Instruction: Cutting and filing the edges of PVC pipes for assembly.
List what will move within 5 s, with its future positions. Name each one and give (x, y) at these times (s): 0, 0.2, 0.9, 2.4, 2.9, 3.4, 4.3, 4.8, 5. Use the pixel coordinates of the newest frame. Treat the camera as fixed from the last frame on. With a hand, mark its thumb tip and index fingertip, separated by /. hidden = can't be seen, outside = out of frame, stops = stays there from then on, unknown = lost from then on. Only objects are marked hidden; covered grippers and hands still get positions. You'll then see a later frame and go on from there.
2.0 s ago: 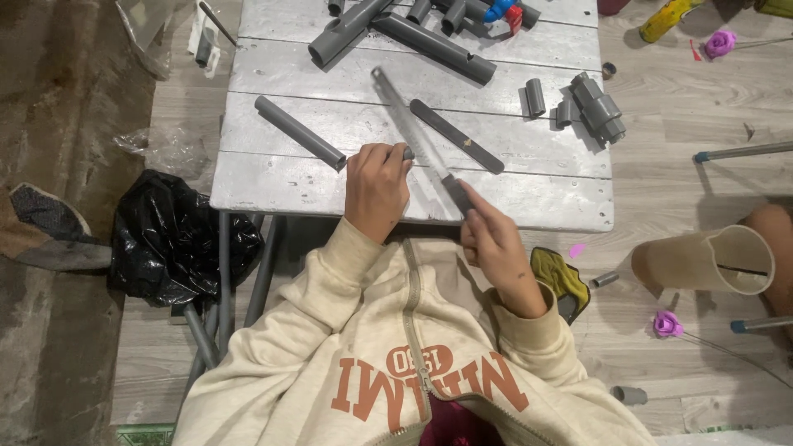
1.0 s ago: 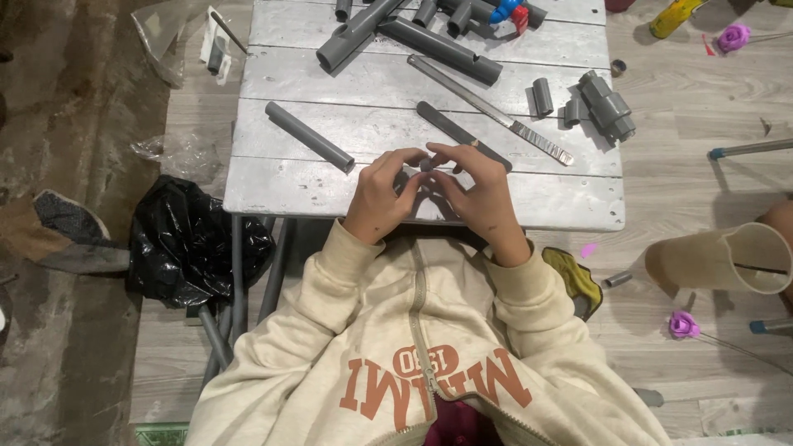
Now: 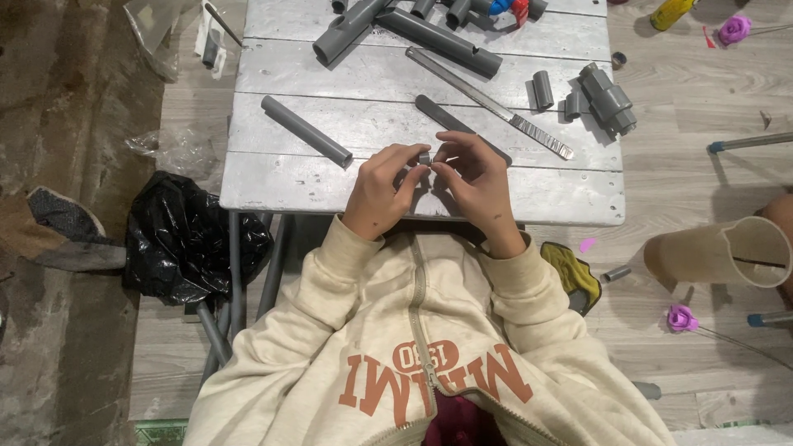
long metal saw blade with ribbed handle: (491, 104) (491, 104) (491, 104) (491, 104) (491, 104) (491, 104) (492, 116) (484, 127) (491, 114)
small gray PVC pipe piece: (424, 159) (425, 162) (427, 169) (426, 169) (425, 171) (425, 176) (407, 172) (402, 164) (410, 161)
left hand: (422, 168)/(426, 147) (418, 168)/(430, 150) (424, 183)/(435, 160) (423, 177)/(423, 166) (422, 177)/(424, 167) (422, 181)/(416, 183) (407, 178)/(415, 170) (407, 165)/(413, 159) (418, 169)/(418, 154)
right hand: (435, 168)/(439, 137) (436, 171)/(437, 137) (434, 177)/(429, 145) (431, 176)/(427, 153) (432, 179)/(425, 154) (435, 179)/(420, 161) (536, 154)/(535, 130) (524, 163)/(518, 140) (521, 158)/(512, 136)

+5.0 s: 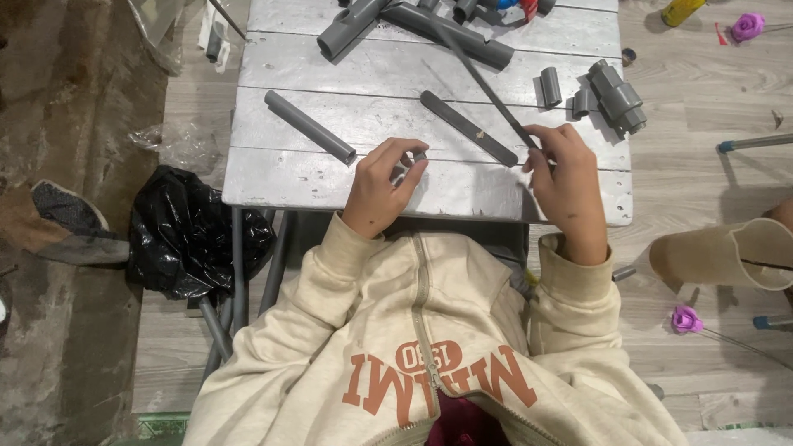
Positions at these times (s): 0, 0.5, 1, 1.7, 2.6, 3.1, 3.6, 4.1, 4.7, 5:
long metal saw blade with ribbed handle: (501, 108) (451, 123) (426, 131) (431, 135) (424, 151) (422, 151) (422, 147) (421, 142) stops
right hand: (530, 153)/(521, 130) (487, 193)/(479, 168) (472, 187)/(465, 162) (469, 190)/(470, 164) (450, 215)/(448, 175) (447, 219)/(444, 175) (447, 218)/(445, 173) (447, 217)/(441, 168) (451, 223)/(444, 168) (451, 224)/(444, 168)

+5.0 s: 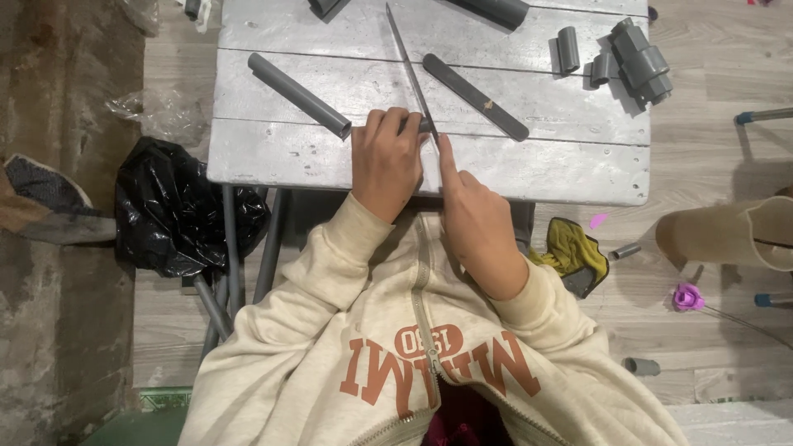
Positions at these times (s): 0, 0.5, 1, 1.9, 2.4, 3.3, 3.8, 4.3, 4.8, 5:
long metal saw blade with ribbed handle: (423, 105) (424, 108) (422, 94) (446, 80) (429, 114) (428, 108) (426, 106) (427, 110) stops
right hand: (455, 199)/(449, 136) (454, 198)/(450, 136) (453, 194)/(450, 128) (487, 159)/(491, 131) (462, 182)/(459, 140) (455, 183)/(456, 136) (454, 186)/(454, 135) (456, 191)/(455, 137) (460, 201)/(457, 142) (460, 202)/(455, 144)

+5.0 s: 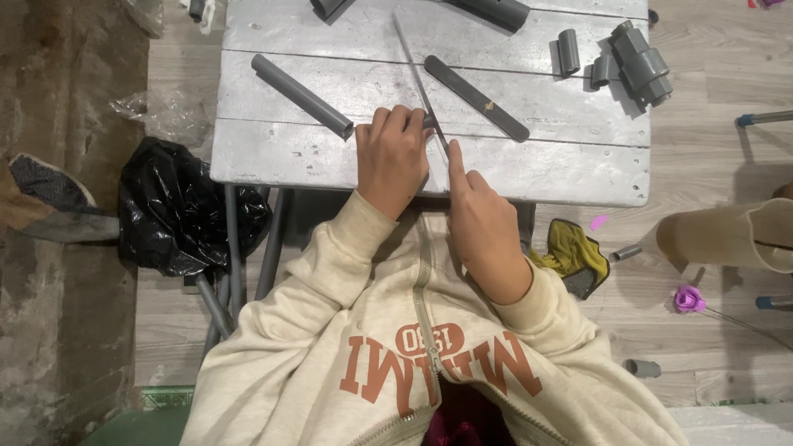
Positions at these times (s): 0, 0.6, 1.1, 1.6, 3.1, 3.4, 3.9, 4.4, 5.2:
right hand: (464, 200)/(459, 142) (461, 194)/(455, 136) (464, 198)/(461, 137) (468, 207)/(464, 148) (461, 197)/(457, 143) (463, 206)/(456, 147) (455, 213)/(453, 153) stops

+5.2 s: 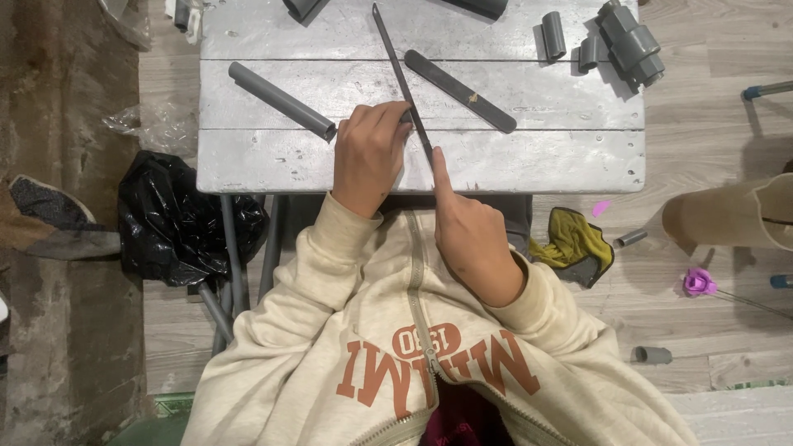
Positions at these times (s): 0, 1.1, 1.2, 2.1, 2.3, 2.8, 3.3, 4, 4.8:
long metal saw blade with ribbed handle: (414, 111) (413, 110) (413, 109) (407, 103) (409, 103) (408, 92) (415, 79) (476, 52) (487, 61)
small gray PVC pipe piece: (406, 115) (407, 116) (407, 115) (404, 115) (406, 115) (408, 114) (408, 115) (406, 116) (410, 97)
dark flat file with rounded ends: (460, 92) (460, 92) (460, 92) (460, 92) (460, 92) (460, 92) (460, 92) (458, 85) (421, 83)
left hand: (409, 127)/(406, 106) (408, 126)/(405, 104) (409, 124)/(406, 104) (404, 122)/(401, 106) (407, 124)/(402, 107) (408, 124)/(406, 110) (412, 129)/(407, 107) (408, 126)/(416, 97) (410, 113)/(413, 86)
right hand: (450, 211)/(444, 148) (444, 211)/(441, 147) (443, 210)/(440, 148) (441, 206)/(436, 146) (443, 207)/(439, 147) (441, 197)/(437, 137) (463, 170)/(458, 116) (478, 113)/(488, 78) (441, 126)/(436, 87)

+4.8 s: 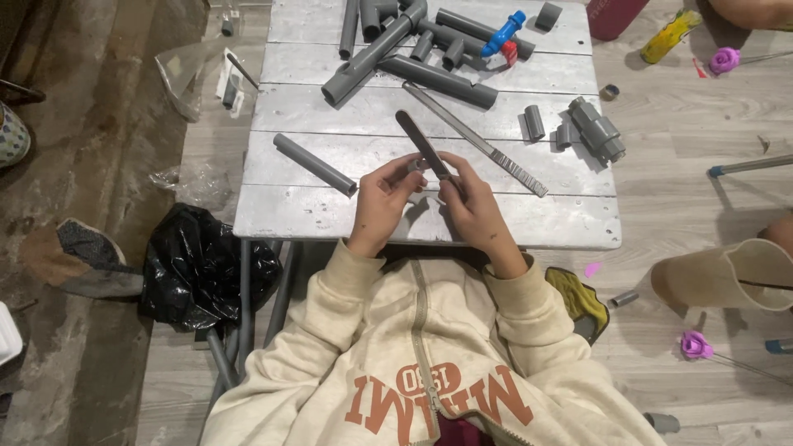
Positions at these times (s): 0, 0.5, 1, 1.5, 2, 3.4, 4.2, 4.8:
small gray PVC pipe piece: (420, 164) (409, 163) (407, 164) (406, 164) (404, 160) (405, 165) (425, 183) (413, 178)
dark flat file with rounded ends: (429, 154) (415, 166) (416, 168) (416, 171) (411, 167) (417, 174) stops
left hand: (419, 175)/(422, 156) (409, 168)/(414, 153) (407, 171)/(415, 157) (408, 169)/(416, 156) (405, 169)/(413, 154) (407, 174)/(416, 164) (426, 190)/(430, 186) (416, 187)/(421, 180)
right hand: (444, 186)/(440, 156) (434, 198)/(423, 164) stops

